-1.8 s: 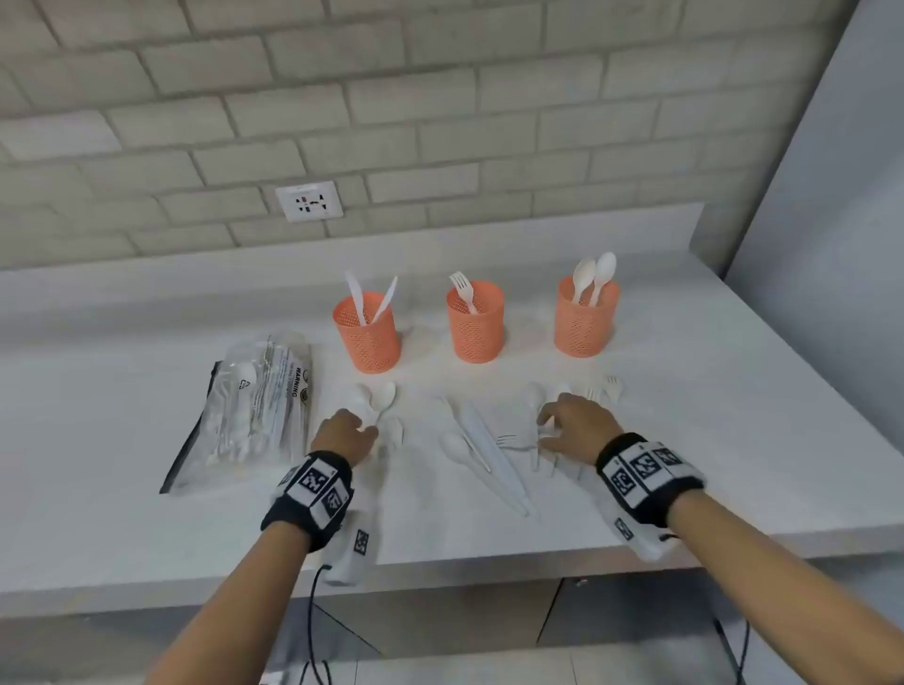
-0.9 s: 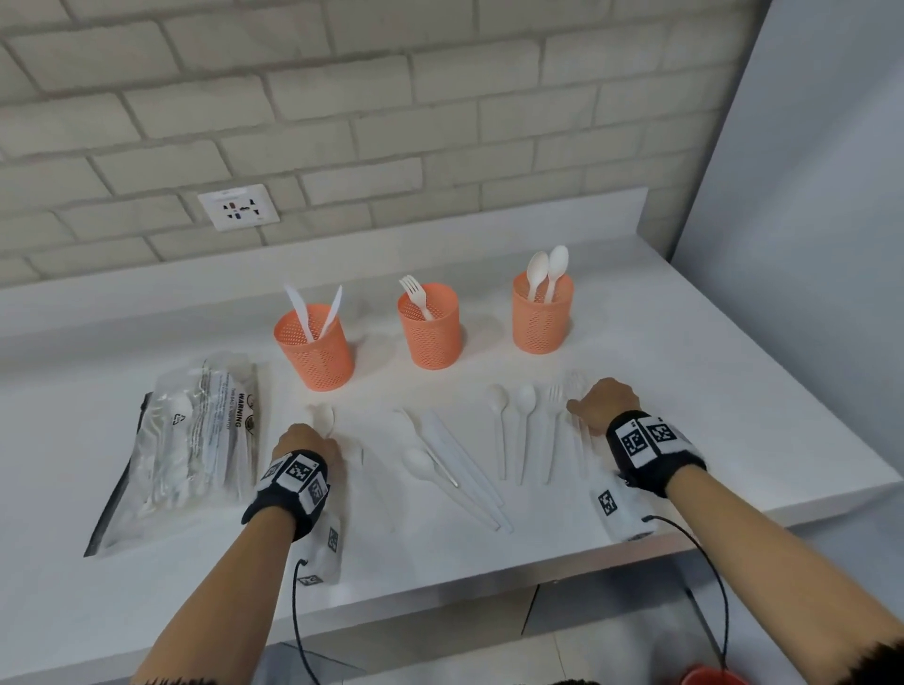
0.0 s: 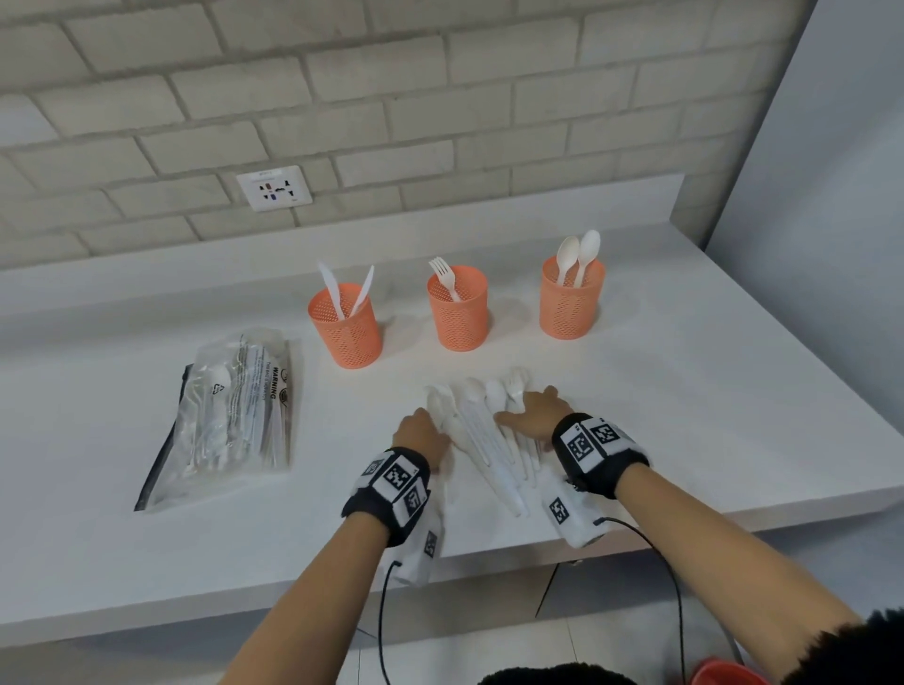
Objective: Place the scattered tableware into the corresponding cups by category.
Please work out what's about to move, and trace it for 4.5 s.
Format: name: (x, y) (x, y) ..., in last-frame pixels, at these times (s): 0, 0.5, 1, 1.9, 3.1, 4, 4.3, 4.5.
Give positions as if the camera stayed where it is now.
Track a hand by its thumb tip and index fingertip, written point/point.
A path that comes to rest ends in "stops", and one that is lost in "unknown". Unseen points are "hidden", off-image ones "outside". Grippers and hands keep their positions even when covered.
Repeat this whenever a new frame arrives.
bunch of white plastic cutlery: (483, 431) (480, 404) (488, 381) (496, 367) (528, 276) (522, 308) (517, 312) (518, 314)
left hand: (443, 435)/(429, 433) (465, 427)/(473, 429) (484, 405)/(487, 411) (488, 390)/(496, 391) (468, 379)/(515, 407) (497, 370)/(530, 367) (493, 355)/(534, 359) (498, 356)/(539, 368)
right hand: (494, 414)/(526, 403) (465, 419)/(500, 416) (494, 416)/(499, 408) (491, 404)/(497, 403) (496, 312)/(501, 317) (478, 329)/(487, 305) (477, 337)/(489, 314) (479, 334)/(495, 318)

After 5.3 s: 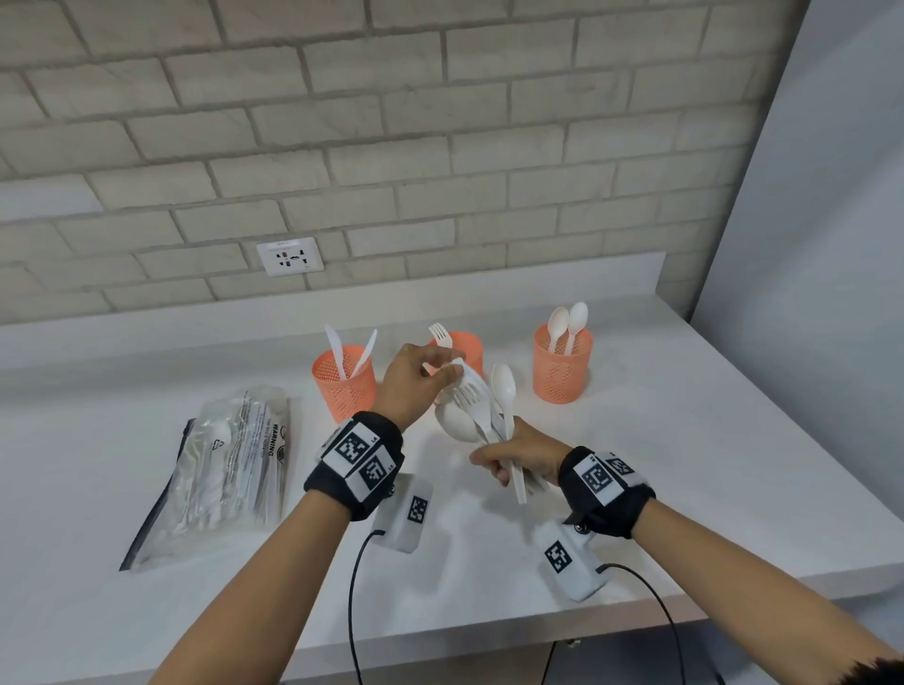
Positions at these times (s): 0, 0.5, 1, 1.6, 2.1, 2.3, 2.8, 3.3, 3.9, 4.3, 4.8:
bunch of white plastic cutlery: (490, 421) (495, 420) (499, 422) (502, 414) (493, 418) (493, 423) (506, 414) (510, 409) (482, 406) (471, 413) (487, 419)
white plastic knives: (473, 384) (459, 356) (455, 359) (360, 311) (443, 356) (415, 341) (332, 348) (313, 317) (315, 333) (326, 349) (326, 349)
white plastic forks: hidden hidden hidden hidden hidden hidden hidden hidden hidden (452, 372) (401, 338)
left hand: (457, 363)/(462, 358) (451, 351)/(448, 356) (460, 368)/(452, 357) (371, 292)/(387, 304) (476, 348)/(467, 356) (420, 314)/(432, 330) (328, 324)/(338, 321) (314, 293)/(320, 303) (317, 301)/(323, 293) (444, 360)/(449, 378) (370, 321)/(391, 320)
right hand: (470, 460)/(474, 448) (479, 454)/(490, 454) (481, 457)/(490, 450) (493, 440)/(490, 428) (479, 444)/(482, 420) (483, 450)/(481, 433) (483, 424)/(486, 420) (488, 421)/(494, 430) (461, 433)/(467, 430) (450, 443)/(451, 434) (471, 440)/(460, 436)

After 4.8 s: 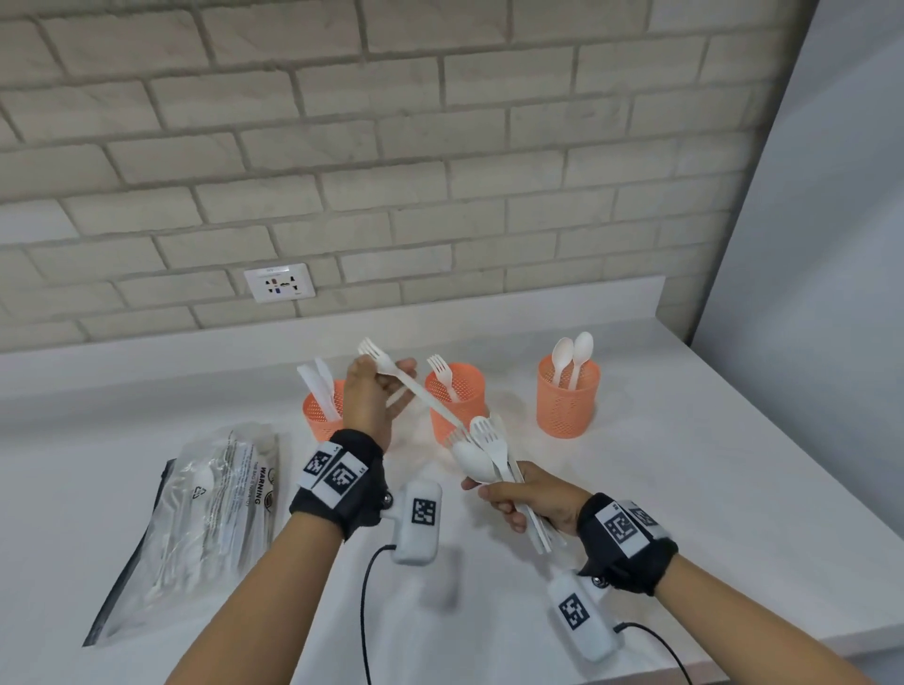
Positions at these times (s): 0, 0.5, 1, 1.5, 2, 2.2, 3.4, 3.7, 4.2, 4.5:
bunch of white plastic cutlery: (494, 466) (503, 456) (503, 465) (504, 474) (480, 479) (476, 497) (502, 464) (508, 465) stops
white plastic forks: (400, 377) (409, 443) (453, 436) (356, 417) (428, 462) (438, 464) (428, 447) (441, 440) (397, 448) (446, 440)
left hand: (366, 359)/(389, 358) (446, 415)/(433, 426) (477, 426)/(471, 437) (356, 385)/(373, 399) (472, 435)/(470, 448) (492, 455)/(499, 444) (464, 424)/(458, 440) (464, 420)/(465, 447) (412, 414)/(413, 426) (487, 429)/(479, 445)
right hand: (478, 489)/(466, 486) (479, 469)/(483, 467) (463, 490)/(462, 470) (476, 463)/(479, 479) (444, 492)/(454, 498) (437, 523)/(463, 521) (490, 447)/(475, 459) (489, 447)/(479, 461) (493, 451)/(477, 458) (488, 444)/(472, 452)

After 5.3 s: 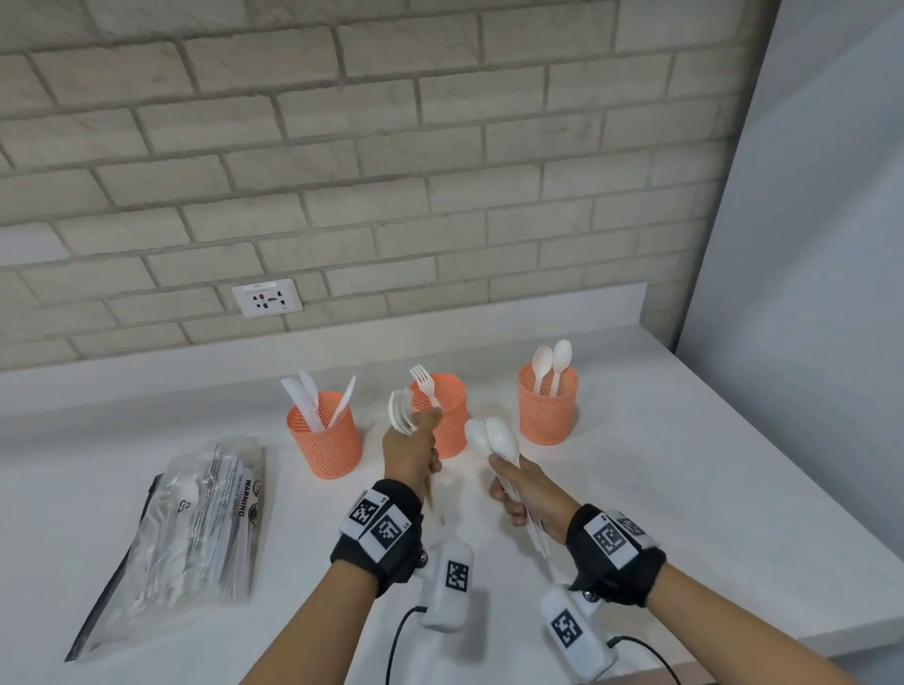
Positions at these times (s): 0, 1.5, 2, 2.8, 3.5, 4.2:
bunch of white plastic cutlery: (506, 463) (507, 460) (547, 437) (603, 428) hidden hidden
white plastic forks: (407, 431) (422, 448) (421, 392) (438, 374) (429, 386) (429, 386)
left hand: (435, 413)/(433, 426) (431, 433)/(447, 439) (447, 374)/(440, 401) (448, 374)/(444, 357) unknown
right hand: (489, 454)/(481, 456) (490, 452)/(482, 460) (520, 438)/(532, 449) (579, 429)/(590, 446) unknown

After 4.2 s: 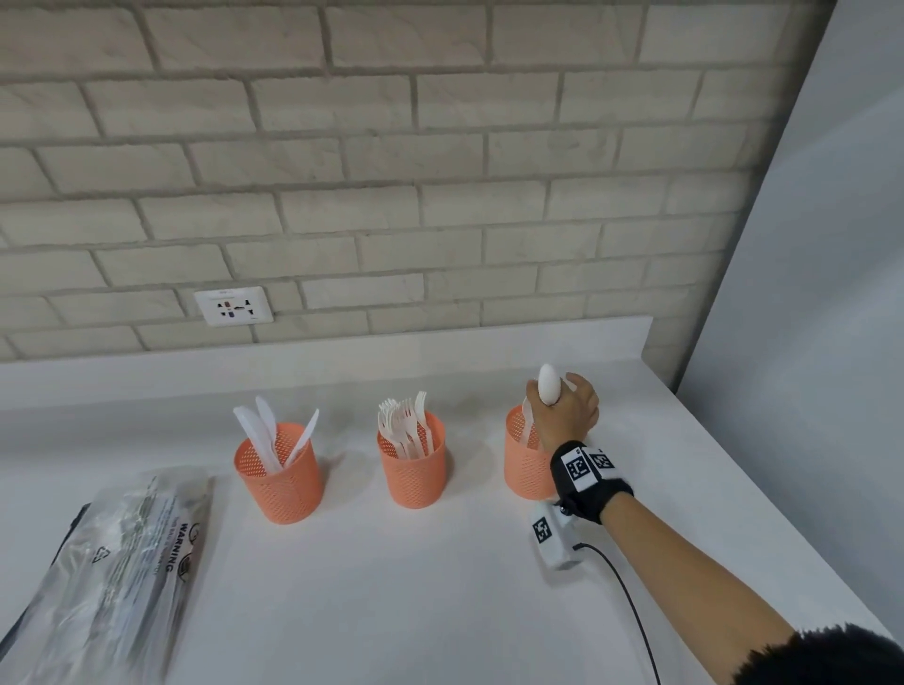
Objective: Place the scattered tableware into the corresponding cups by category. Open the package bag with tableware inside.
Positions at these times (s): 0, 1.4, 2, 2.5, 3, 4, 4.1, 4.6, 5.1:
clear zip bag of cutlery: (113, 576) (113, 576) hidden hidden hidden hidden hidden (415, 607) (417, 638)

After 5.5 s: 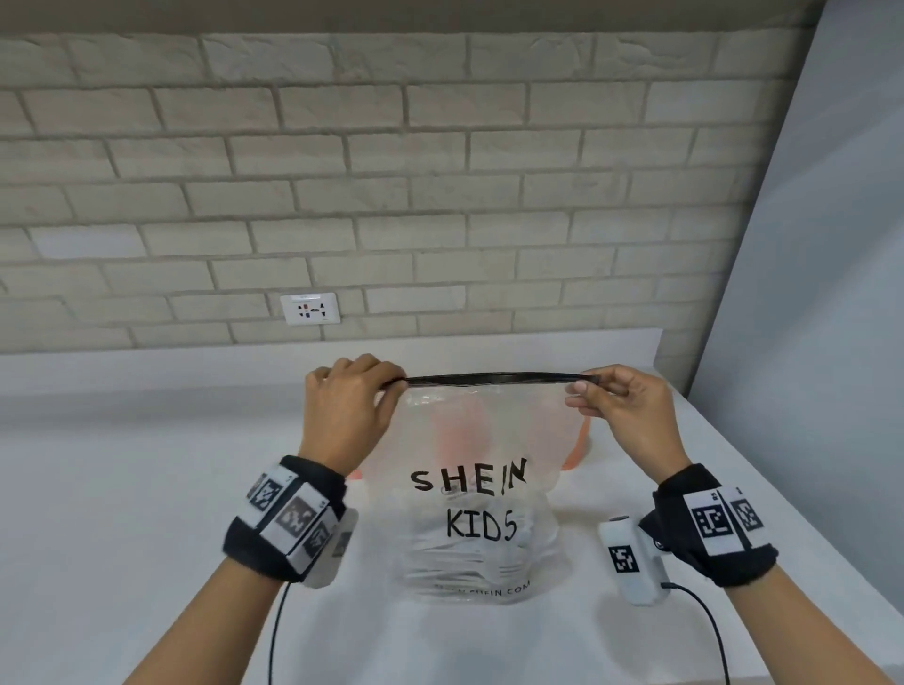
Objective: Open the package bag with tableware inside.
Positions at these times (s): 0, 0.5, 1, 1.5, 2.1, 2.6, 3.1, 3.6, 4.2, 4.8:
clear zip bag of cutlery: (473, 491) (472, 495) (475, 509) (476, 527) (491, 536) (480, 535) (485, 550) (486, 524) (485, 532) (469, 552)
left hand: (405, 382)/(402, 382) (425, 389)/(401, 401) (440, 402)/(421, 405) (404, 484)/(401, 498) (445, 510)/(429, 515) (409, 477)/(421, 479) (441, 544)/(416, 551) (424, 499)/(434, 490) (452, 511)/(468, 517) (468, 531)/(454, 534)
right hand: (575, 384)/(575, 383) (560, 371)/(563, 380) (531, 426)/(543, 453) (536, 442)/(535, 443) (552, 463)/(539, 458) (508, 504)/(518, 513) (557, 495)/(533, 494) (533, 457)/(516, 480) (495, 509)/(492, 521) (527, 525)/(512, 525)

